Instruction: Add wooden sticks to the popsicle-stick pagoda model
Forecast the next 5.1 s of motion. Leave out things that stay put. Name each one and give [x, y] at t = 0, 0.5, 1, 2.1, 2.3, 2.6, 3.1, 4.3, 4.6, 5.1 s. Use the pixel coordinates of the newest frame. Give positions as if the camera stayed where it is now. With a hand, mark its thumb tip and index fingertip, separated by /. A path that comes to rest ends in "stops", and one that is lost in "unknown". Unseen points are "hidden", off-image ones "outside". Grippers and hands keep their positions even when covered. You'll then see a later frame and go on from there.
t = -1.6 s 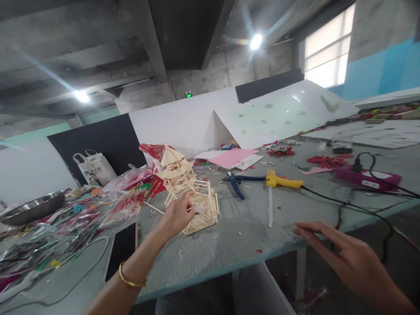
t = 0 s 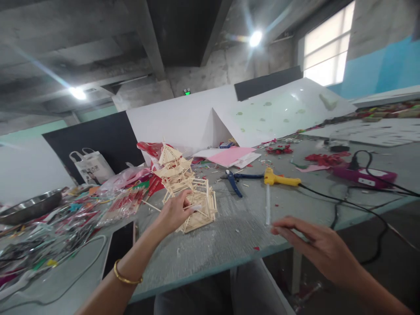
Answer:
small pale stick piece: [196, 207] [196, 208] [196, 209] [195, 207] [177, 194] hidden hidden hidden hidden [155, 189]
left hand: [192, 209]/[193, 193] [191, 209]/[193, 193] [193, 210]/[193, 195] [193, 209]/[197, 207] [174, 196]/[175, 195] [162, 188]/[162, 187] [169, 188]/[170, 188] [164, 182]/[163, 182] [161, 183]/[160, 184] [154, 192]/[154, 192]
right hand: [279, 231]/[272, 230] [205, 222]/[206, 218] [198, 210]/[195, 215] [199, 210]/[198, 212] [200, 172]/[204, 178] [195, 170]/[199, 170] [184, 177]/[188, 176] [178, 172]/[180, 171] stops

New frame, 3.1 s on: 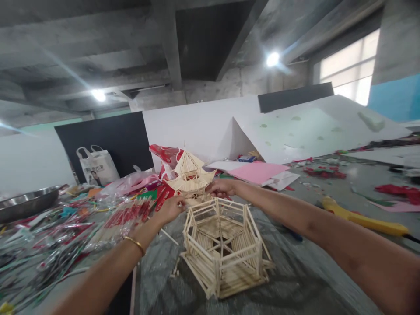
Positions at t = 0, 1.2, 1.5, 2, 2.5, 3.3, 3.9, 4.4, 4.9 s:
small pale stick piece: hidden hidden hidden [168, 208] [169, 215] [135, 206] [105, 218] [104, 218] [109, 220]
left hand: [185, 209]/[186, 208] [180, 199]/[178, 198] [177, 201]/[175, 201] [167, 213]/[166, 213] [167, 221]/[167, 220] [137, 211]/[135, 209] [111, 225]/[108, 222] [107, 226]/[104, 223] [114, 227]/[111, 225]
right hand: [207, 195]/[211, 194] [199, 187]/[203, 187] [199, 188]/[203, 188] [199, 188]/[203, 189] [199, 189]/[204, 190] [200, 189]/[203, 191] [198, 187]/[200, 189] stops

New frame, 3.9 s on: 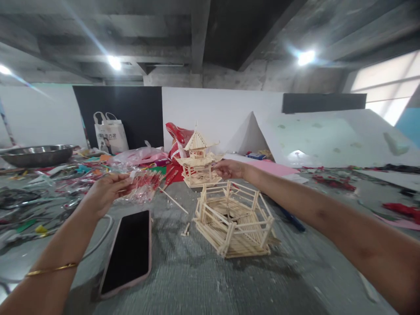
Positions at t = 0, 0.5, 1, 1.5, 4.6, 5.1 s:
right hand: [214, 168]/[216, 171] [214, 167]/[216, 170] [214, 168]/[216, 172] [215, 169]/[215, 173] [277, 200]/[273, 197] [278, 200]/[274, 198]

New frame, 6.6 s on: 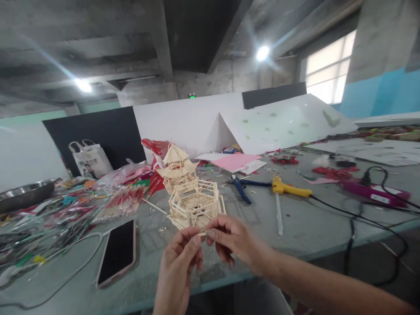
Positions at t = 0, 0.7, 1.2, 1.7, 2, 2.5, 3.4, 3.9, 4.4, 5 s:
short wooden stick: [202, 234] [207, 224] [190, 250] [193, 243] [201, 234] [201, 228] [198, 224] stops
left hand: [201, 236]/[200, 231] [215, 222]/[209, 221] [200, 250]/[192, 249] [201, 244]/[194, 245] [209, 231]/[202, 233] [208, 226]/[201, 229] [201, 222]/[199, 221] stops
right hand: [205, 230]/[206, 236] [225, 206]/[222, 203] [224, 208]/[222, 205] [216, 217]/[215, 213] [218, 217]/[217, 215] [224, 204]/[221, 205] [227, 210]/[223, 208] stops

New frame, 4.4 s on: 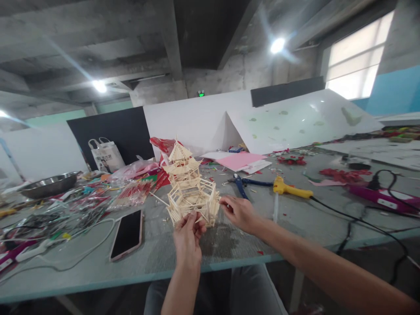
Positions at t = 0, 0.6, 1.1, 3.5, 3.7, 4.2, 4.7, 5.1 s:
right hand: [224, 206]/[220, 205] [224, 206]/[220, 205] [224, 206]/[220, 206] [292, 192]/[291, 194] stops

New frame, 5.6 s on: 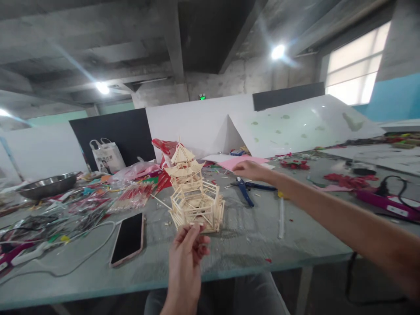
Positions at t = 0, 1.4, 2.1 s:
wooden stick pagoda with tiered roof: [184, 168] [181, 160] [183, 161]
left hand: [196, 221]/[194, 222] [174, 165]/[172, 165] [177, 162]/[174, 162]
right hand: [234, 175]/[234, 175] [189, 160]/[194, 161] [192, 158]/[199, 160]

